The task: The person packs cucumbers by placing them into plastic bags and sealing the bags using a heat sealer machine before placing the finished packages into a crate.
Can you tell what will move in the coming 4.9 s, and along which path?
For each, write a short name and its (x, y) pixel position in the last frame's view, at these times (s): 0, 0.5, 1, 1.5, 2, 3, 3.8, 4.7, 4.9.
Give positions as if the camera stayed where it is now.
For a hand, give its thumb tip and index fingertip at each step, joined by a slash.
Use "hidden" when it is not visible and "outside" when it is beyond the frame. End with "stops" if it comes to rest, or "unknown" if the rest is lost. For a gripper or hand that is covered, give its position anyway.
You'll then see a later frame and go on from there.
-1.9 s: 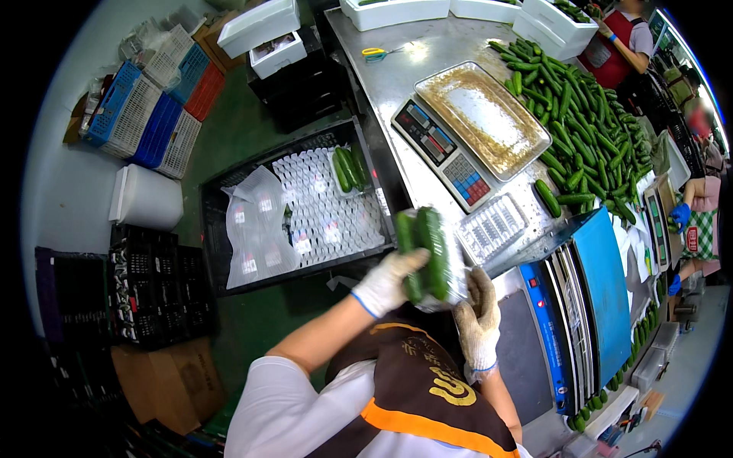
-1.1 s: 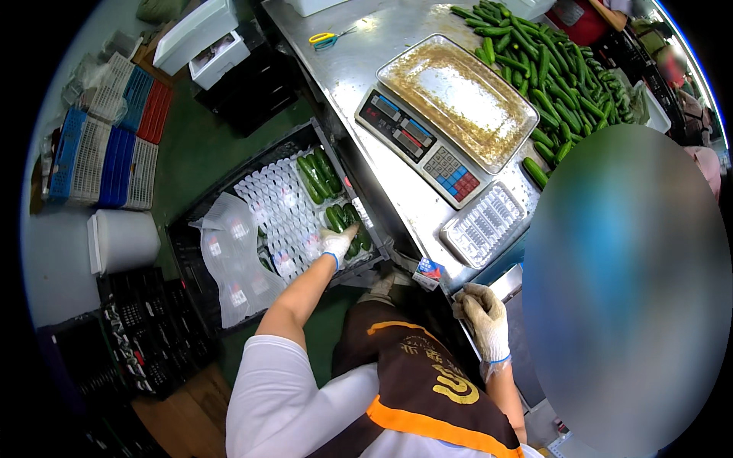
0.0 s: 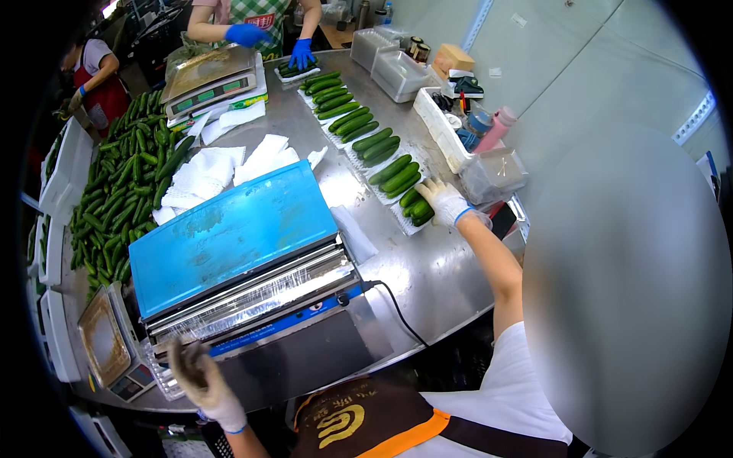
tray of cucumbers with white liner: (417, 207) (418, 250) (426, 255) (425, 239) (191, 263) (180, 267) stops
slim cucumber: hidden hidden hidden hidden hidden (239, 172) (222, 200) (293, 173) (294, 178)
thick cucumber: hidden hidden hidden hidden (198, 256) (204, 258) (149, 252) (221, 197) (225, 203)
left hand: (205, 359)/(172, 341) (405, 304)/(399, 279) (417, 258)/(387, 245) (420, 236)/(389, 216) (194, 241)/(183, 231) (236, 256)/(213, 221) (156, 236)/(159, 220) (207, 240)/(206, 229) (208, 229)/(208, 224)
right hand: (435, 214)/(418, 185) (427, 263)/(417, 234) (435, 246)/(438, 236) (463, 216)/(458, 203) (227, 217)/(250, 201) (245, 175)/(247, 181) (205, 220)/(213, 206) (276, 192)/(281, 180) (278, 197)/(284, 186)

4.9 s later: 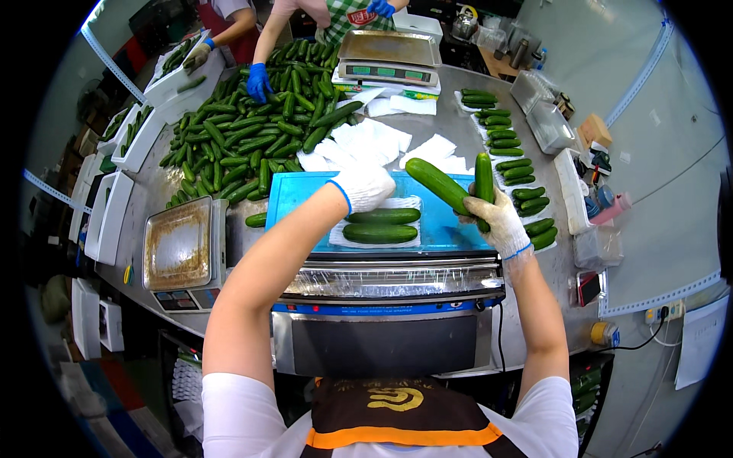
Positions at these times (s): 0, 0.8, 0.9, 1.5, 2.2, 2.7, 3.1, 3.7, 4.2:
tray of cucumbers with white liner: (379, 223) (379, 223) (379, 223) (379, 223) (379, 223) (379, 223) (379, 223) (379, 223) (376, 243)
slim cucumber: (483, 190) (420, 176) (434, 172) hidden hidden hidden hidden hidden hidden
thick cucumber: (439, 185) (376, 195) (373, 197) (373, 197) (373, 197) (373, 197) (373, 197) (373, 197) (378, 219)
clear plastic wrapping film: (387, 281) (387, 281) (387, 281) (387, 281) (387, 281) (383, 274) (388, 300) (376, 220) (383, 249)
left hand: (372, 195)/(373, 191) (368, 177)/(370, 173) (359, 169)/(359, 172) (335, 182)/(336, 174) (334, 200)/(316, 174) (322, 268)/(306, 273) (254, 297)/(253, 322) (329, 196)/(324, 193) (355, 246)/(329, 219)
right hand: (467, 200)/(468, 192) (412, 195)/(420, 170) (427, 185)/(435, 164) (432, 175)/(429, 167) (437, 185)/(444, 170) (451, 266)/(476, 228) (517, 288)/(498, 277) (415, 185)/(423, 198) (418, 236)/(428, 227)

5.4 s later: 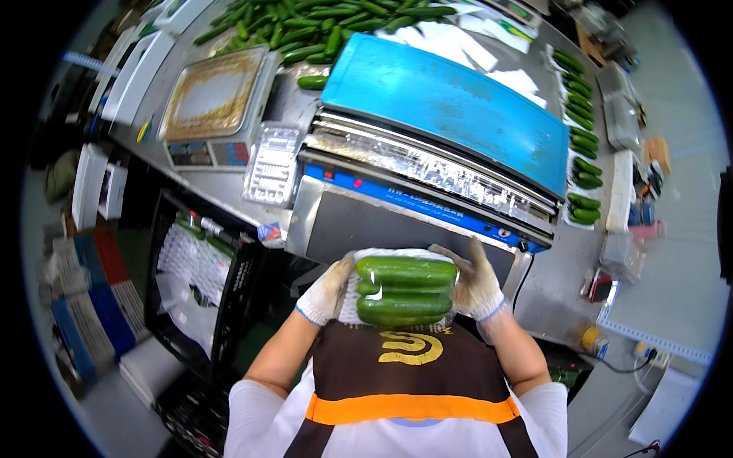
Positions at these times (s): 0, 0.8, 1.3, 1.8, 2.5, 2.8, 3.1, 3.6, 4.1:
tray of cucumbers with white liner: (402, 290) (212, 239) (178, 304) (179, 316) (179, 311) (190, 310) (181, 310) hidden hidden
thick cucumber: (405, 270) (199, 242) (176, 296) (180, 310) hidden hidden hidden hidden hidden
left hand: (351, 250)/(380, 254) (220, 252)/(248, 212) (183, 297)/(180, 309) (188, 310)/(174, 325) (182, 312)/(173, 312) (191, 313)/(178, 312) (165, 305)/(151, 306) (183, 163)/(160, 148) (451, 194)/(478, 161)
right hand: (475, 240)/(427, 249) (284, 256)/(273, 210) (276, 247)/(273, 236) (272, 263)/(269, 255) (266, 266)/(265, 257) (268, 266)/(268, 254) (262, 271)/(263, 259) (465, 241)/(468, 223) (571, 224)/(574, 200)

